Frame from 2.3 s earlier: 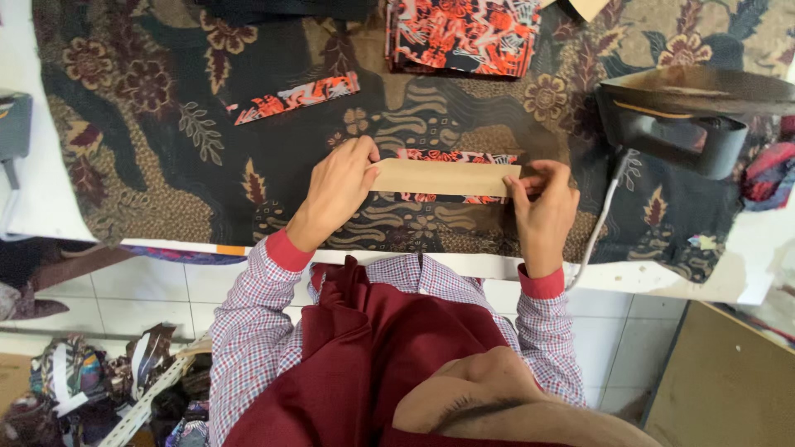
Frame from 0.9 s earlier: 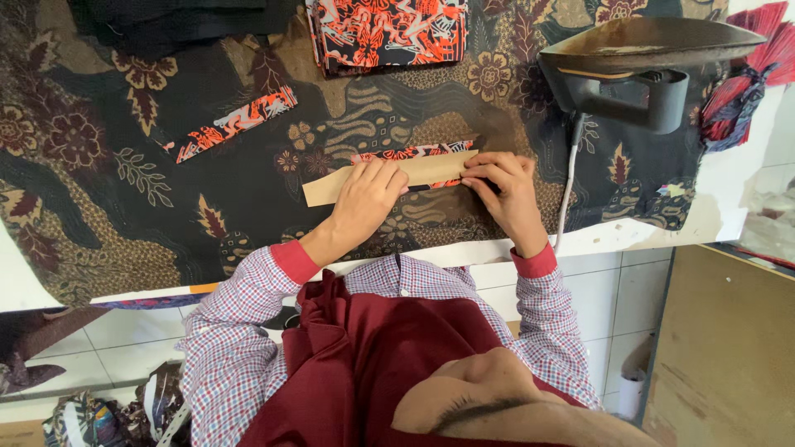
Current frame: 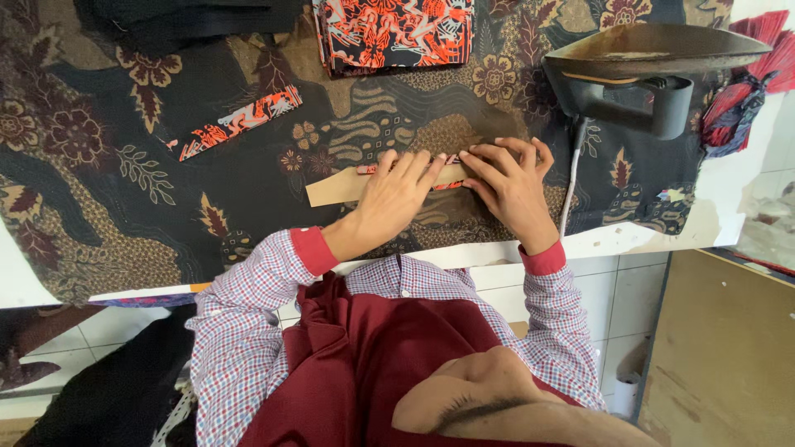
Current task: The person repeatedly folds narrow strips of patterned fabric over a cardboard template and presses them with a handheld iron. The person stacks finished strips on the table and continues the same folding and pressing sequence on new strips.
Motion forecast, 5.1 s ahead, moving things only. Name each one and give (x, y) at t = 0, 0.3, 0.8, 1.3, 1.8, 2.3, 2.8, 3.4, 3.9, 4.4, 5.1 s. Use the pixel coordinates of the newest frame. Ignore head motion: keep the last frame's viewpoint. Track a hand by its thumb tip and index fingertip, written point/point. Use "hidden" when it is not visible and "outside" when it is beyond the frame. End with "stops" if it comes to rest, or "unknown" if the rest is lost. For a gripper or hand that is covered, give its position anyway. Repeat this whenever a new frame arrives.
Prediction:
grey clothes iron: (636, 75) (636, 75) (637, 78) (487, 191) (464, 170) (427, 145) (478, 208) (425, 199) (619, 90) stops
long tan cardboard template: (395, 180) (395, 181) (399, 182) (398, 181) (406, 177) (399, 175) (400, 175) (391, 175) (397, 175) (327, 181) (234, 202)
orange patterned fabric strip: (420, 173) (421, 173) (425, 176) (426, 176) (399, 171) (404, 173) (413, 171) stops
left hand: (419, 186)/(440, 152) (433, 194)/(442, 155) (421, 184)/(442, 155) (422, 183)/(441, 156) (390, 207)/(385, 193) (373, 202)/(368, 201) (372, 197)/(366, 194) (339, 201)/(331, 170) (338, 186)/(341, 172) (256, 181)/(261, 173) (392, 199)/(398, 186)
right hand: (465, 181)/(464, 154) (467, 183)/(470, 162) (606, 122)/(650, 110) (499, 193)/(531, 186) (446, 178)/(479, 164) (411, 160)/(440, 142) (461, 218)/(489, 205) (414, 210)/(433, 194) (583, 135)/(618, 122) (467, 182)/(475, 176) (449, 198)/(449, 181)

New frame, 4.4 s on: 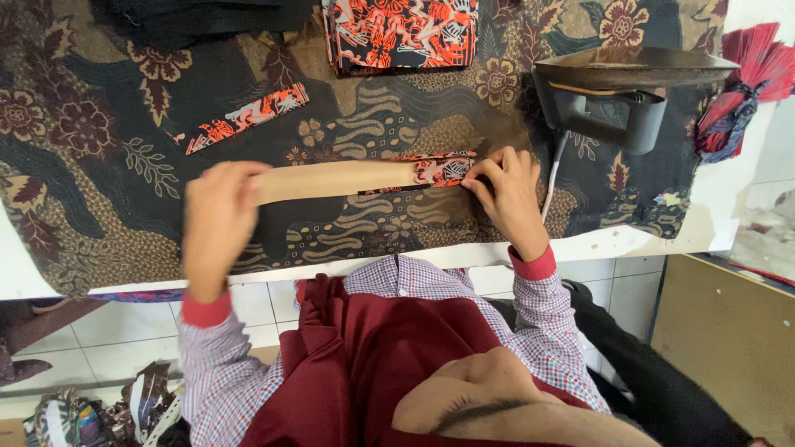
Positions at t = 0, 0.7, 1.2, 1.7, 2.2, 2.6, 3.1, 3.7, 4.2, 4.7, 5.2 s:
grey clothes iron: (617, 93) (617, 93) (617, 93) (617, 93) (617, 93) (617, 93) (535, 163) (491, 172) (486, 173) (416, 171) (450, 168)
long tan cardboard template: (325, 180) (230, 199) stops
orange patterned fabric strip: (417, 173) (413, 171) (412, 166) (409, 166) (412, 166) (412, 166) (408, 167) (398, 172) (396, 173) (387, 175) (378, 172)
left hand: (255, 179)/(260, 170) (390, 198)/(396, 184) (396, 186)/(400, 172) (391, 170)/(395, 158) (408, 181)/(426, 162) (414, 186)/(432, 162) (411, 184)/(432, 162) (371, 182)/(357, 175) (354, 176)/(342, 175) (330, 174)/(328, 161) (356, 180)/(360, 164)
right hand: (464, 181)/(473, 175) (447, 196)/(447, 179) (453, 177)/(454, 161) (457, 164)/(469, 162) (459, 164)/(472, 162) (553, 149)/(597, 142) (532, 175)/(565, 160) (479, 191)/(505, 174) (483, 192)/(503, 171) (409, 194)/(432, 176) (434, 180)/(469, 163)

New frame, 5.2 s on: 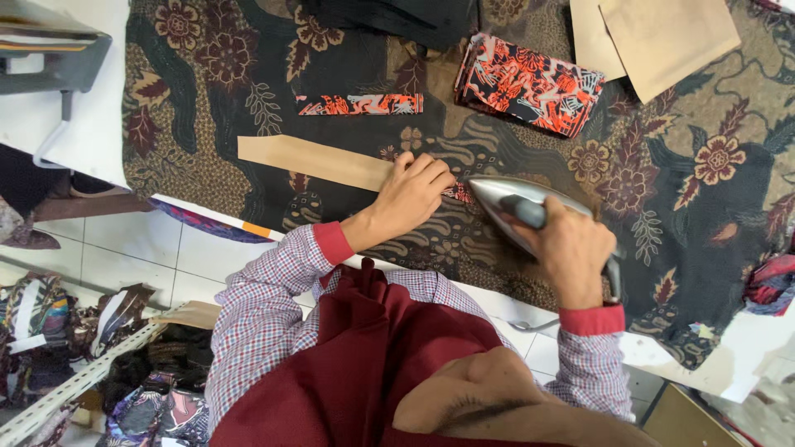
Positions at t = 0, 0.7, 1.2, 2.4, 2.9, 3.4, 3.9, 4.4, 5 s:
grey clothes iron: (534, 214) (736, 192) (727, 199) stops
long tan cardboard template: (323, 161) (323, 161) (323, 161) (323, 161) (323, 161) (350, 189) (462, 204) stops
orange patterned fabric strip: (463, 194) (490, 197) (438, 164) (361, 113) stops
orange patterned fabric strip: (530, 84) (530, 84) (530, 84) (534, 76) (492, 187) (486, 209) (490, 212) stops
left hand: (439, 193)/(451, 181) (458, 184)/(460, 175) (395, 157)/(390, 150) (490, 81)/(488, 77) (446, 204)/(454, 184) (385, 193)/(382, 183) (437, 188)/(439, 177) (429, 186)/(428, 174) (446, 213)/(465, 207)
right hand: (508, 220)/(546, 217) (715, 220)/(704, 214) (487, 169)/(488, 161) (531, 136)/(559, 102) (535, 217)/(532, 201) (526, 251)/(521, 227) (538, 237)/(552, 227) (532, 232)/(543, 232) (526, 241)/(521, 227)

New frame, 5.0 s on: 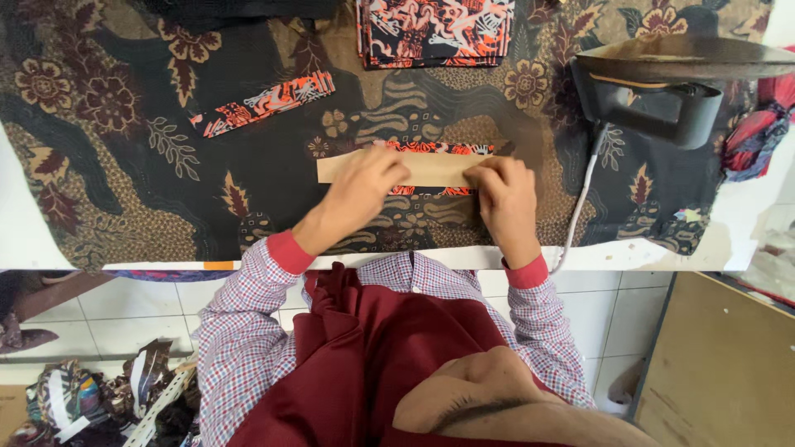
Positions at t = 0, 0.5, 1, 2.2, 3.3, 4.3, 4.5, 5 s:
grey clothes iron: (665, 84) (665, 84) (665, 84) (665, 84) (490, 183) (499, 197) (495, 207) (425, 191)
long tan cardboard template: (407, 169) (406, 170) (406, 172) (404, 173) (403, 170) (402, 171) (403, 173) (387, 166)
orange patterned fabric strip: (435, 169) (435, 163) (437, 166) (441, 171) (434, 169) (418, 164) (419, 167) (426, 165)
left hand: (390, 182)/(405, 170) (422, 187)/(423, 178) (421, 183)/(428, 174) (439, 185)/(454, 153) (427, 187)/(422, 144) (385, 185)/(379, 181) (386, 185)/(379, 181) (340, 171)/(350, 155)
right hand: (481, 185)/(471, 173) (473, 195)/(478, 182) (479, 184)/(484, 178) (482, 184)/(485, 168) (502, 194)/(528, 185) (493, 219)/(518, 201) (477, 222)/(504, 211) (407, 211)/(428, 195)

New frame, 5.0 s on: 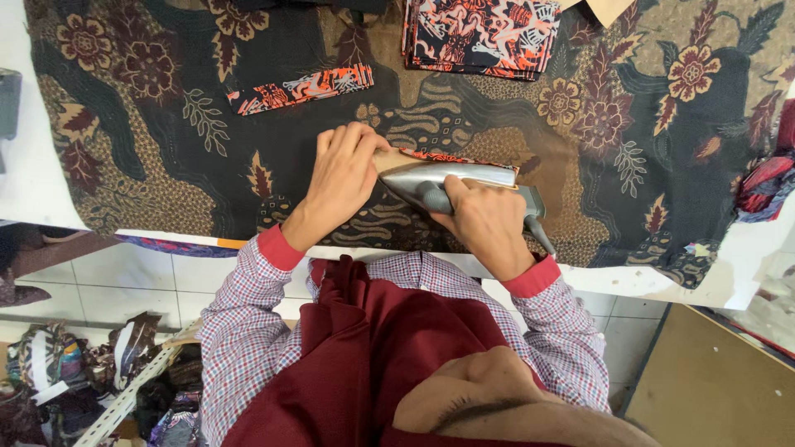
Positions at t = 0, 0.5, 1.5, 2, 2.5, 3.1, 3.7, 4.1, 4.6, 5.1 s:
grey clothes iron: (457, 192) (693, 138) (666, 152) (666, 152) (666, 152) (666, 152) (666, 152) (666, 152) (667, 146) (539, 189)
long tan cardboard template: (416, 165) (430, 174) (423, 177) (290, 162) (283, 169) stops
left hand: (372, 164)/(384, 150) (386, 167)/(390, 149) (373, 159)/(379, 153) (364, 174)/(364, 160) (433, 196)/(441, 183) (436, 174)/(448, 158) (438, 173)/(450, 157) (455, 185)/(476, 167) (452, 184)/(475, 166) (436, 170)/(444, 152)
right hand: (432, 212)/(456, 198) (691, 166)/(687, 156) (497, 199)/(507, 190) (492, 208)/(488, 194) (485, 195)/(489, 167) (502, 180)/(508, 174) (503, 175)/(515, 180) (522, 180)/(538, 178) (637, 182)/(660, 186) (514, 210)/(546, 198)

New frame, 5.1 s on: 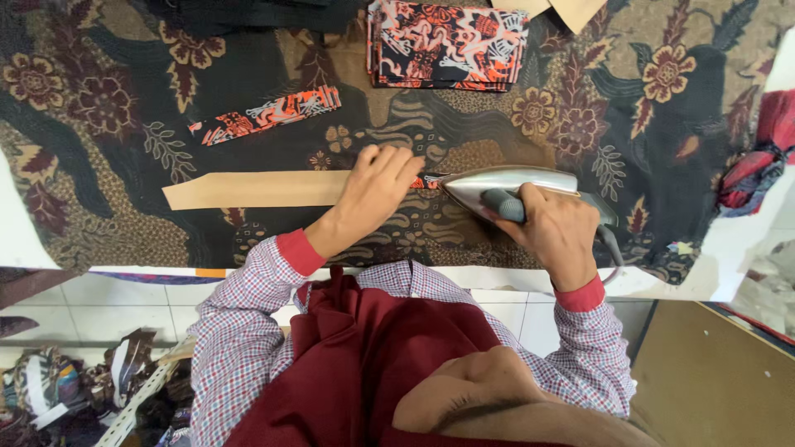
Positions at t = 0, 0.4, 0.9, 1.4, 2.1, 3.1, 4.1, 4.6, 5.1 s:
grey clothes iron: (515, 199) (513, 193) (511, 194) (462, 186) (508, 188) (673, 116) stops
orange patterned fabric strip: (432, 181) (428, 178) (426, 180) (418, 180) (432, 181) (412, 189) (253, 120) (260, 124) (260, 124)
left hand: (413, 182)/(420, 164) (392, 181)/(383, 175) (383, 172)/(368, 173) (377, 172)/(367, 168) (389, 179)/(391, 169) (369, 173)/(371, 170) (199, 127)/(193, 120) (389, 94)/(399, 68) (402, 55)/(408, 47)
right hand: (495, 217)/(526, 205) (491, 212)/(524, 202) (492, 213)/(524, 202) (437, 207)/(471, 197) (481, 203)/(516, 196) (462, 186)/(461, 168) (305, 101)/(306, 68) (484, 79)/(484, 52) (484, 90)/(487, 57)

